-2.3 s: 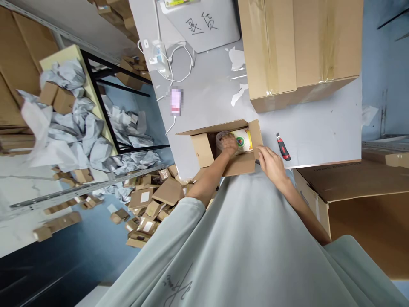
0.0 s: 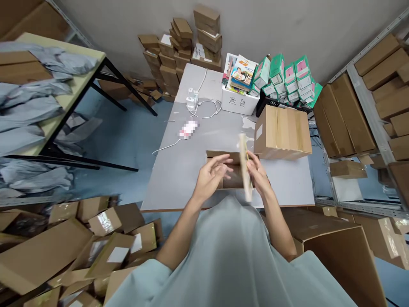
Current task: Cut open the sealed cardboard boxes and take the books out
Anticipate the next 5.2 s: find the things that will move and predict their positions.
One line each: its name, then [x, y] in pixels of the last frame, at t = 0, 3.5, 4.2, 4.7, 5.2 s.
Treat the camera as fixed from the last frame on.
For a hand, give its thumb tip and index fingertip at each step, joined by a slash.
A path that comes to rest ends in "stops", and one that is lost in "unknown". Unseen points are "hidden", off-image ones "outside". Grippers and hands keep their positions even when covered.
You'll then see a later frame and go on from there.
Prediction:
yellow picture book: [245, 167] [231, 151] [247, 125] [245, 66] [247, 67]
left hand: [229, 165]/[229, 157] [239, 168]/[241, 168] [236, 144]/[229, 140] [231, 81]/[227, 78] [218, 88]/[216, 89]
right hand: [249, 161]/[244, 154] [234, 183]/[228, 168] [258, 144]/[253, 150] [247, 81]/[248, 88] [255, 101]/[254, 102]

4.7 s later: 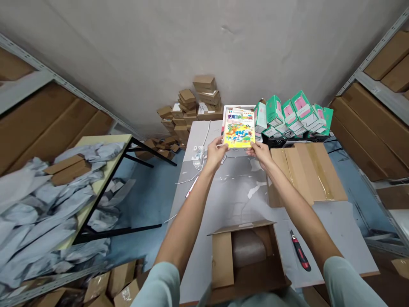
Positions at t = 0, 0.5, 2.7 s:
open small cardboard box: [248, 258] [248, 258] outside
left hand: [230, 142]/[225, 138] [218, 151]/[217, 150] outside
right hand: [246, 138]/[248, 144] [260, 157]/[259, 155] outside

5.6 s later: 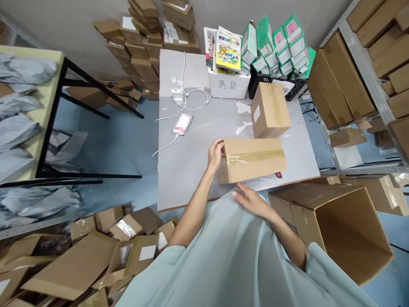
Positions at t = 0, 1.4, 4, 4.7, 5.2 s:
long taped cardboard box: [254, 159] [244, 161] [254, 165] [225, 168] [206, 169]
left hand: [224, 143]/[227, 141] [216, 177]/[214, 175] [239, 170]/[235, 163] [181, 177]/[183, 176] unknown
right hand: [231, 195]/[230, 184] [272, 165]/[269, 159] [285, 161]/[281, 165] [236, 176]/[235, 163] [185, 188]/[180, 188]

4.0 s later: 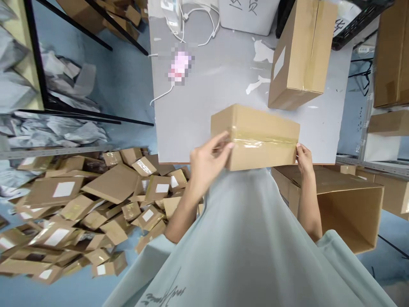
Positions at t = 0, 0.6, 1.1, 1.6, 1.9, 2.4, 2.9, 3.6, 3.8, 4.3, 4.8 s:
long taped cardboard box: [256, 139] [219, 136] [188, 135] [225, 136] [236, 134] [244, 136] [248, 134] [248, 134] [249, 132] [244, 135] [238, 128]
taped cardboard box with white label: [302, 55] [302, 55] [302, 55] [302, 55] [302, 55] [302, 55] [305, 65] [336, 64] stops
red and black utility knife: hidden [284, 143] [284, 143] [284, 143] [284, 143] [284, 143] [284, 143] [284, 143] [286, 139] [287, 126] [296, 108]
left hand: [231, 144]/[229, 135] [170, 135]/[175, 134] unknown
right hand: [296, 143]/[291, 146] [222, 153]/[226, 135] [150, 157]/[151, 152] [233, 154]/[235, 133] [277, 142]/[276, 130] [292, 130]/[287, 125] [318, 91]/[310, 91] [312, 113]/[313, 113] [279, 143]/[287, 138] [284, 131]/[285, 135] [296, 116]/[298, 119]

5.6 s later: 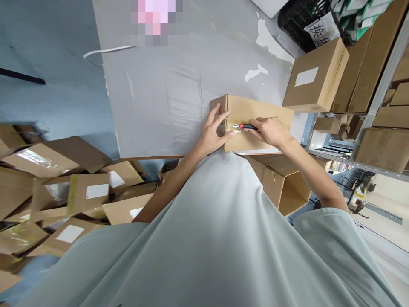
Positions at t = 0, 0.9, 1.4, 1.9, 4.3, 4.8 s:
long taped cardboard box: [254, 125] [256, 124] [256, 123] hidden [275, 129] [276, 129]
red and black utility knife: [248, 127] [244, 127] [274, 128] [296, 127] [304, 143] [271, 149]
right hand: [245, 129]/[251, 128] [244, 125]/[247, 126] [270, 125]/[271, 131] [286, 128]/[287, 130] [293, 148]/[290, 137] [263, 155]/[263, 136]

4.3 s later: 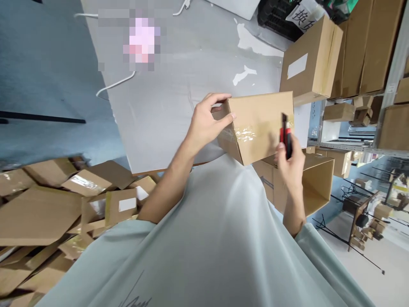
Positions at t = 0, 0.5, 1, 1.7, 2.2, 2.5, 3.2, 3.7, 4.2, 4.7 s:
long taped cardboard box: [256, 126] [255, 126] [255, 126] [259, 126] [278, 124] [268, 121] [264, 121] [266, 120] [269, 121] [271, 120]
red and black utility knife: [286, 136] [246, 147] [241, 143] [244, 165] [307, 139] [297, 131] [291, 119] [290, 129] [290, 137] [286, 137]
left hand: [238, 116]/[233, 97] [237, 118]/[232, 98] [237, 118]/[233, 97] [235, 117]/[229, 98] [274, 117]/[272, 102] [289, 123]/[291, 119] [286, 123]/[286, 120] stops
right hand: [280, 144]/[278, 131] [246, 155]/[245, 136] [242, 156]/[244, 133] [253, 180]/[244, 159] [306, 145]/[307, 129] [298, 138]/[298, 121] [292, 136]/[290, 116] [295, 147]/[289, 127] [297, 153]/[288, 135] [292, 154]/[286, 134]

